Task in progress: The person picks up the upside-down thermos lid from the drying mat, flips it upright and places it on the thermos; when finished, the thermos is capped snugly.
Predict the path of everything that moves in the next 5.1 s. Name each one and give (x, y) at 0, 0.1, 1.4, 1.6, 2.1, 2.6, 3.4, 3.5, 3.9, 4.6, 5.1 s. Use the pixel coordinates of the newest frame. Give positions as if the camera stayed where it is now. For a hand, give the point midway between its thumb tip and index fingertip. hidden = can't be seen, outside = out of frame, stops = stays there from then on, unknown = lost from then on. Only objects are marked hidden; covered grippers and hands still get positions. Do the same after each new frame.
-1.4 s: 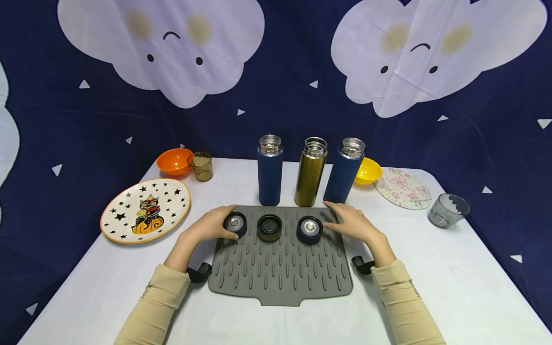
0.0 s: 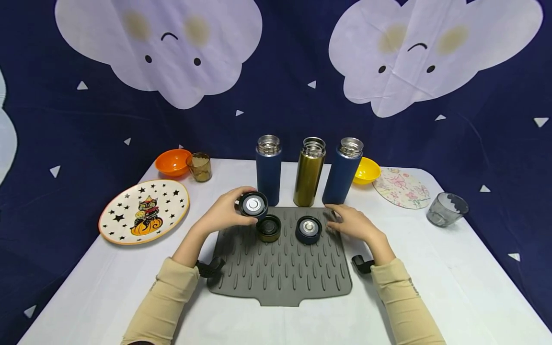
navy blue thermos lid: (254, 205) (256, 202) (274, 193) (274, 193) (274, 192) (275, 195) (269, 200) (268, 199) (258, 191) (259, 135) (266, 137)
left hand: (257, 205) (259, 203) (277, 192) (277, 189) (267, 186) (271, 188) (272, 194) (270, 194) (262, 186) (262, 132) (269, 132)
right hand: (327, 214) (325, 207) (288, 192) (288, 192) (287, 192) (285, 196) (280, 201) (279, 200) (284, 184) (277, 168) (274, 162)

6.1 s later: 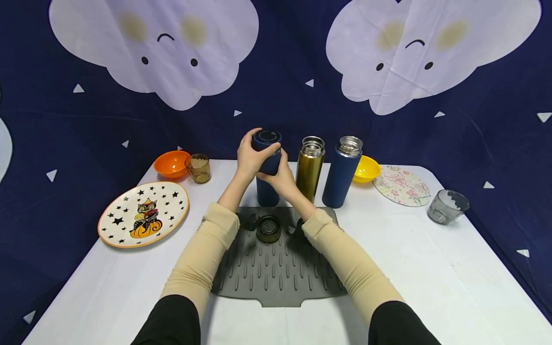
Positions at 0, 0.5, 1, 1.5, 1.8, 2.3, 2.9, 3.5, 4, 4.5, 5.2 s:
left hand: (270, 136) (265, 138) (258, 135) (264, 134) (262, 133) (263, 137) stops

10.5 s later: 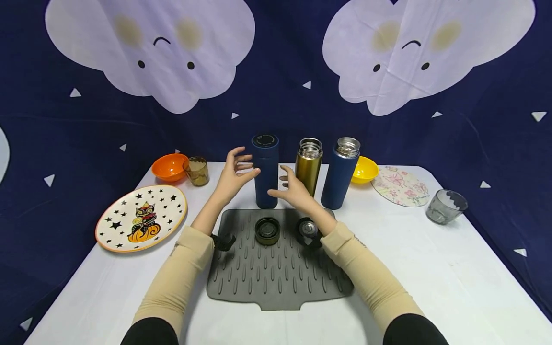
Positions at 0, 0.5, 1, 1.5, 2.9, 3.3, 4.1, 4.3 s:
gold thermos lid: (267, 231) (267, 231) (267, 231) (267, 231) (272, 210) (281, 204) (285, 197) (285, 197)
left hand: (251, 159) (265, 207) (268, 223) (267, 229) (274, 210) (283, 204) (281, 191) (280, 190)
right hand: (276, 177) (303, 200) (324, 216) (324, 221) (312, 207) (296, 201) (298, 195) (297, 195)

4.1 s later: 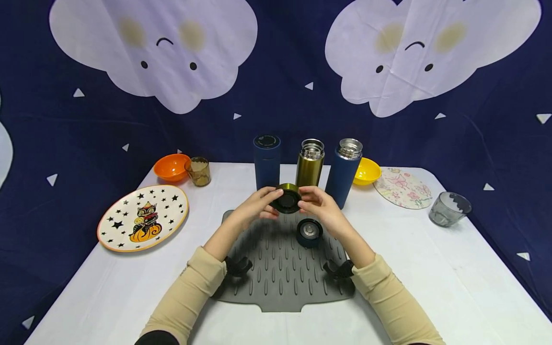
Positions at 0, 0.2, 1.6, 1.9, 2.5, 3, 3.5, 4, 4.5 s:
gold thermos lid: (286, 198) (287, 198) (293, 172) (310, 148) (312, 139) (313, 144) stops
left hand: (282, 192) (281, 191) (298, 168) (314, 144) (315, 135) (316, 139) (313, 143) stops
right hand: (300, 196) (299, 197) (318, 177) (315, 173) (310, 168) stops

